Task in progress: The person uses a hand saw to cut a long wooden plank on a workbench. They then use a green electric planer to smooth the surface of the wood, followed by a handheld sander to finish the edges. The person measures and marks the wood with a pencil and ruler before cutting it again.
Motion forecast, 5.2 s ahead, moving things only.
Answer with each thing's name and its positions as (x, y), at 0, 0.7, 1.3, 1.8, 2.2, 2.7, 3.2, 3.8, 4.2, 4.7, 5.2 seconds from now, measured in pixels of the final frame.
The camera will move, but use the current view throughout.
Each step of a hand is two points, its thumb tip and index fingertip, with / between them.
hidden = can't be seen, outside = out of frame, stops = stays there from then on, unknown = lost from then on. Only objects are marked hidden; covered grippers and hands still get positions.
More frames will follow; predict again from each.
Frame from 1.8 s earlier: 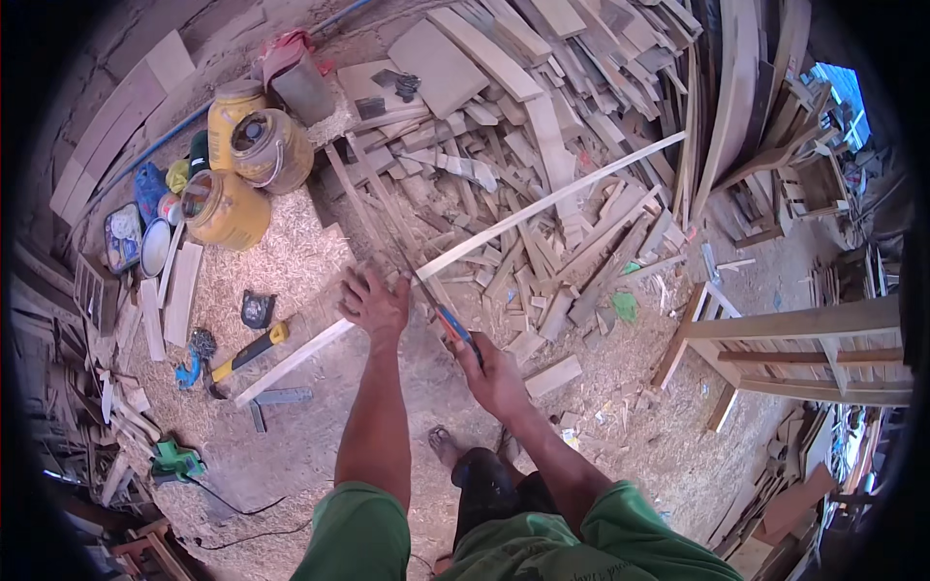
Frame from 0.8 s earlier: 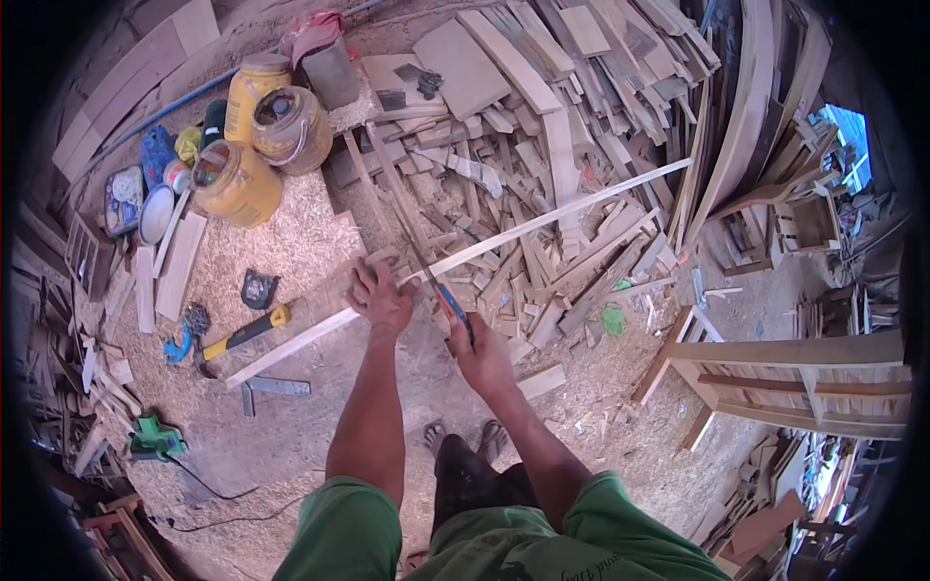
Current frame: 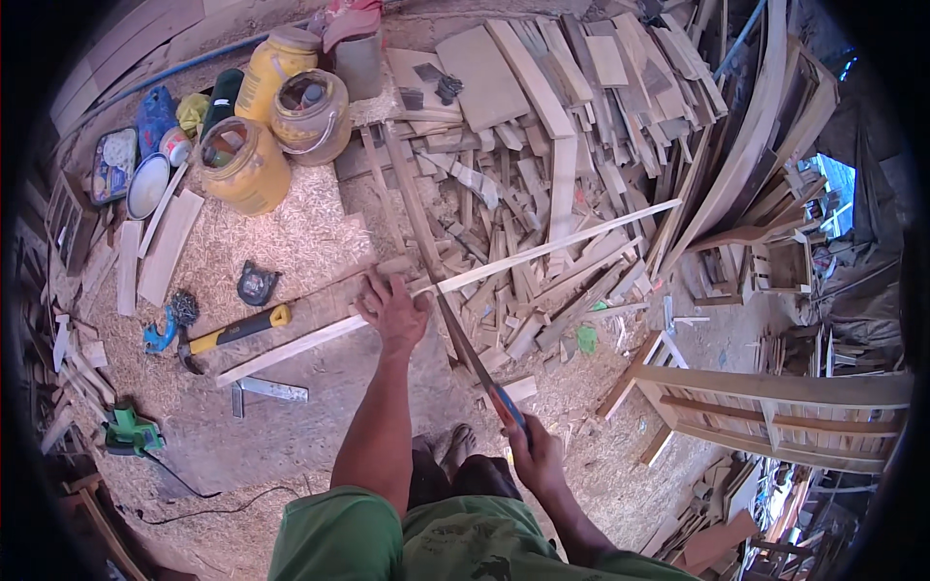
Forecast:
hand saw with orange, blue and black handle: (484, 378) (450, 298) (472, 342) (465, 327) (508, 358) (350, 314) (326, 308) stops
thin pale wooden strip: (331, 331) (331, 330) (328, 334) (333, 332) (319, 332) (210, 385) (177, 495) (170, 484) (184, 510) (199, 465) (189, 451)
green electric planer: (132, 433) (132, 433) (132, 433) (132, 433) (132, 433) (132, 433) (132, 433) (129, 432) (161, 456) (322, 455) (341, 444)
left hand: (422, 299)/(398, 281) (423, 297)/(395, 277) (416, 299)/(388, 280) (416, 301)/(390, 280) (375, 318)/(349, 287) (225, 423)/(210, 413) (180, 488)/(183, 493) (169, 476)/(160, 487) (182, 508)/(176, 520) (195, 458)/(182, 470) (182, 445)/(178, 460)
right hand: (508, 424)/(510, 414) (473, 346)/(478, 350) (492, 385)/(494, 381) (482, 370)/(482, 366) (534, 401)/(535, 386) (365, 364)/(362, 328) (291, 403)/(269, 377) (134, 449)/(128, 424) (140, 447)/(154, 445) (319, 458)/(329, 445) (342, 451)/(350, 443)

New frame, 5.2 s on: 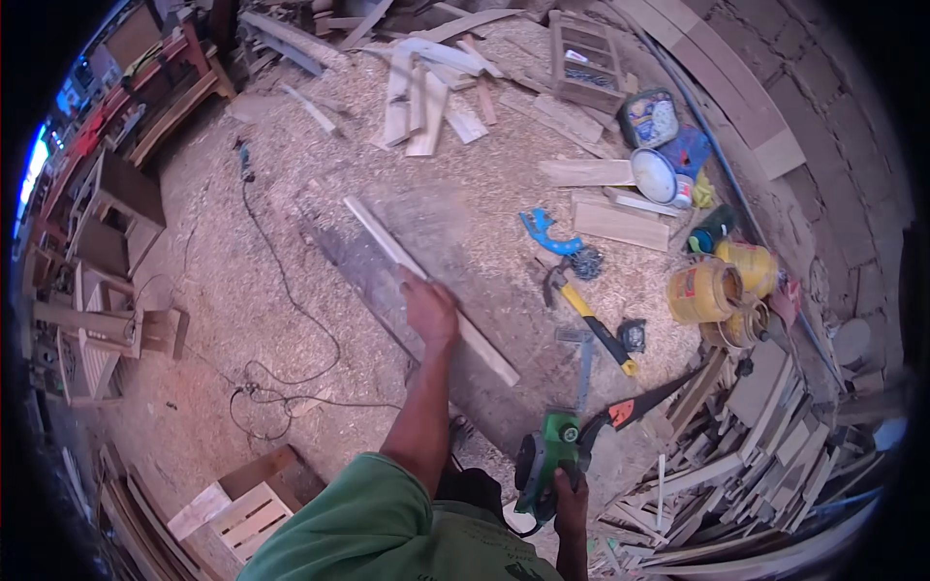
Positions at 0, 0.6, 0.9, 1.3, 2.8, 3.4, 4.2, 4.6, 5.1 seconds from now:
thin pale wooden strip: (429, 288) (398, 291) (401, 291) (396, 287) (378, 264) (397, 289) (361, 237) (361, 237) (384, 271)
green electric planer: (551, 462) (541, 455) (520, 425) (488, 396) (406, 290) (487, 386) (390, 266) (338, 210) (454, 325)
left hand: (436, 278)/(402, 267) (397, 277)/(364, 262) (377, 259)/(341, 254) (376, 253)/(328, 260) (353, 248)/(344, 251) (369, 251)/(341, 259) (323, 270)/(348, 255) (326, 268)/(349, 256) (362, 251)/(342, 252)
right hand: (558, 471)/(555, 468) (561, 466)/(558, 463) (520, 452)/(536, 448) (490, 424)/(508, 414) (397, 298)/(422, 295) (493, 418)/(511, 407) (381, 270)/(403, 269) (316, 189)/(344, 193) (461, 320)/(472, 322)

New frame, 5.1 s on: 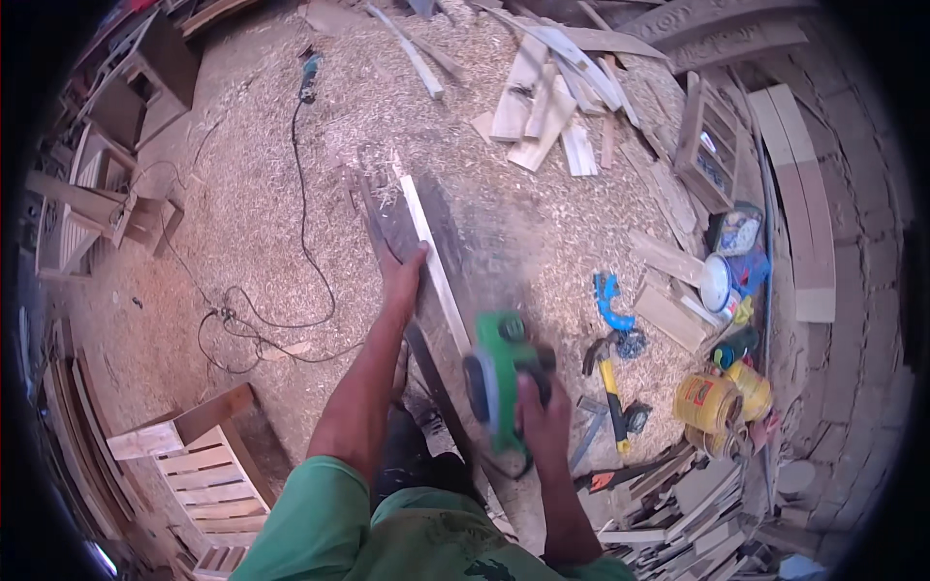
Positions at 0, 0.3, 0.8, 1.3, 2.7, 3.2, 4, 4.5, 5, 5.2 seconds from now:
thin pale wooden strip: (437, 276) (441, 299) (445, 308) (446, 309) (411, 195) (411, 195) (452, 319) (448, 310) (439, 283) (429, 265)
green electric planer: (504, 375) (539, 505) (527, 496) (504, 443) (443, 256) (425, 185) (544, 505) (503, 444) (488, 376) (470, 332)
left hand: (422, 245)/(394, 230) (443, 261)/(405, 236) (441, 261)/(408, 239) (444, 264)/(410, 238) (344, 332)/(334, 324) (365, 315)/(343, 295) (451, 275)/(427, 247) (460, 267)/(422, 235) (443, 253)/(410, 221) (407, 219)/(381, 224)
right hand: (521, 381)/(523, 379) (557, 505)/(550, 509) (524, 519)/(534, 513) (497, 475)/(519, 470) (436, 266)/(460, 273) (428, 171)/(443, 188) (553, 517)/(551, 517) (493, 475)/(516, 469) (475, 405)/(499, 402) (457, 358)/(482, 353)

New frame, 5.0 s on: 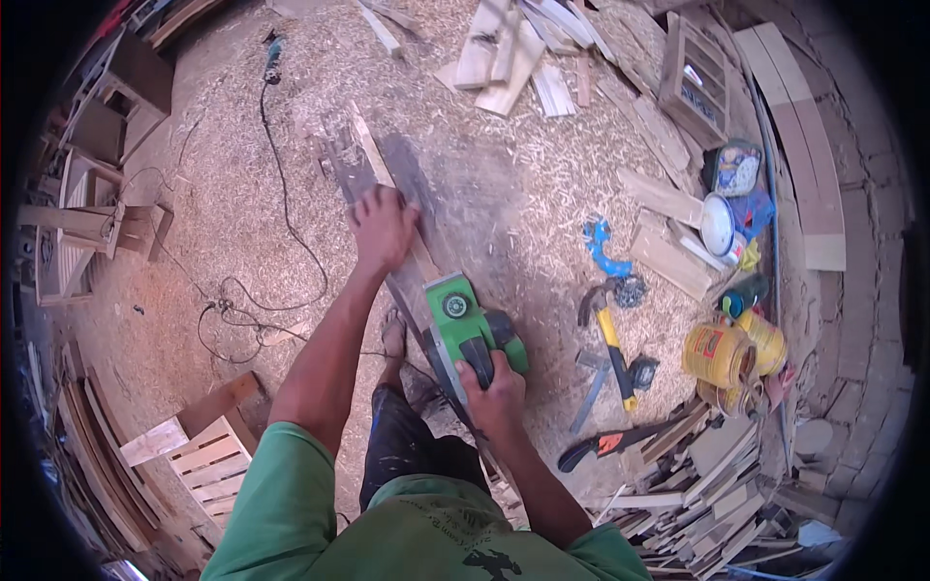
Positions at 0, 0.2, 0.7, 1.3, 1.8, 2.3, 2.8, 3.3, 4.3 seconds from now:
thin pale wooden strip: (413, 240) (403, 224) (415, 242) (407, 230) (385, 172) (385, 172) (421, 250) (414, 243) (428, 289)
green electric planer: (469, 333) (444, 286) (474, 353) (476, 356) (410, 224) (379, 152) (507, 405) (492, 375) (395, 181)
left hand: (414, 209)/(377, 181) (374, 180)/(351, 190) (384, 177)/(349, 179) (385, 181)/(347, 183) (339, 194)/(368, 200) (346, 191)/(372, 199) (385, 180)/(361, 186) (385, 186)/(347, 187) (335, 191)/(368, 184)
right hand: (456, 365)/(485, 360) (431, 314)/(460, 307) (473, 391)/(496, 376) (471, 391)/(495, 384) (401, 231)/(429, 237) (371, 134)/(394, 145) (505, 442)/(528, 428) (488, 409)/(513, 400) (389, 169)/(416, 178)

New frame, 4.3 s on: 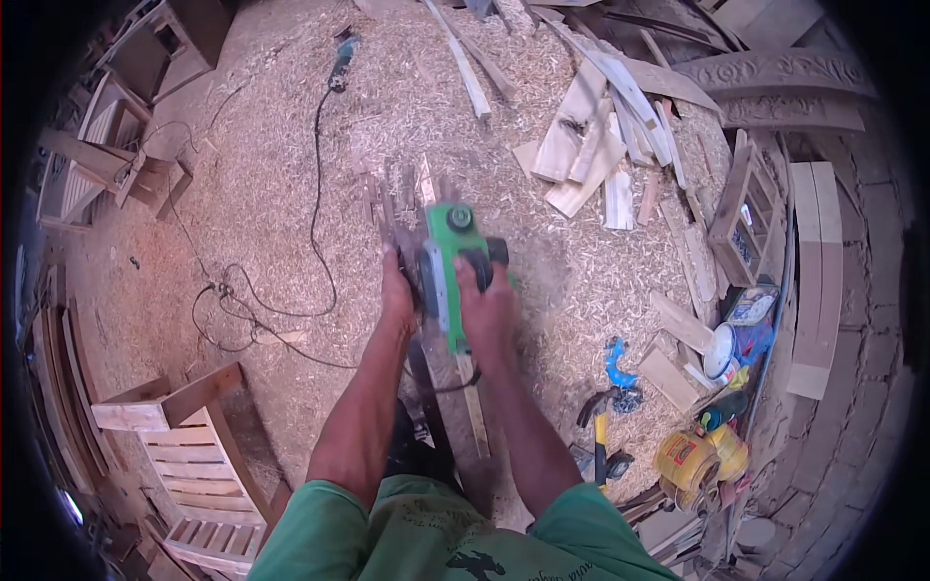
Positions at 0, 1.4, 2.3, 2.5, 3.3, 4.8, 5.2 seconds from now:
thin pale wooden strip: (468, 385) (455, 327) (436, 236) (436, 236) (444, 343) (444, 319) (426, 230)
green electric planer: (459, 269) (492, 466) (463, 317) (444, 251) (538, 526) (477, 407) (459, 306)
left hand: (386, 244)/(418, 241) (440, 249)/(404, 236) (377, 256)/(408, 249) (377, 259)/(405, 255) (448, 317)/(423, 287) (443, 283)/(424, 254) (365, 312)/(355, 296)
right hand: (458, 260)/(478, 268) (479, 497)/(501, 492) (452, 329)/(476, 337) (434, 239)/(459, 250) (559, 525)/(552, 525) (463, 435)/(486, 433) (445, 319)/(469, 325)

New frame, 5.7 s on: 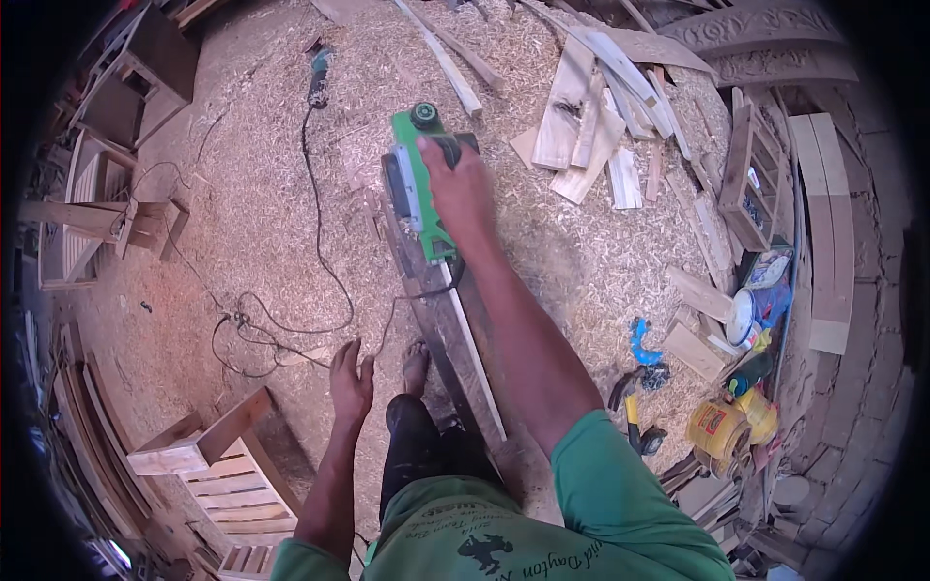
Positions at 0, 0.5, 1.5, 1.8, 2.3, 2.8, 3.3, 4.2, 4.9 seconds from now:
thin pale wooden strip: (461, 317) (463, 320) (442, 300) (450, 303) (484, 321) (461, 328) (450, 322) (450, 310) (434, 259)
green electric planer: (427, 177) (599, 474) (550, 506) (521, 483) (554, 502) (545, 502) (542, 493) (507, 447) (473, 332)
left hand: (367, 359)/(355, 340) (475, 347)/(482, 332) (442, 285)/(422, 264) (451, 293)/(430, 271) (489, 309)/(458, 284) (464, 315)/(440, 287) (444, 278)/(422, 252) (438, 267)/(425, 248) (417, 279)/(418, 264)
right hand: (421, 148)/(445, 166) (625, 477)/(618, 469) (557, 521)/(557, 519) (530, 503)/(533, 499) (564, 513)/(560, 512) (560, 514)/(554, 508) (546, 513)/(548, 508) (496, 479)/(517, 471) (463, 363)/(486, 361)

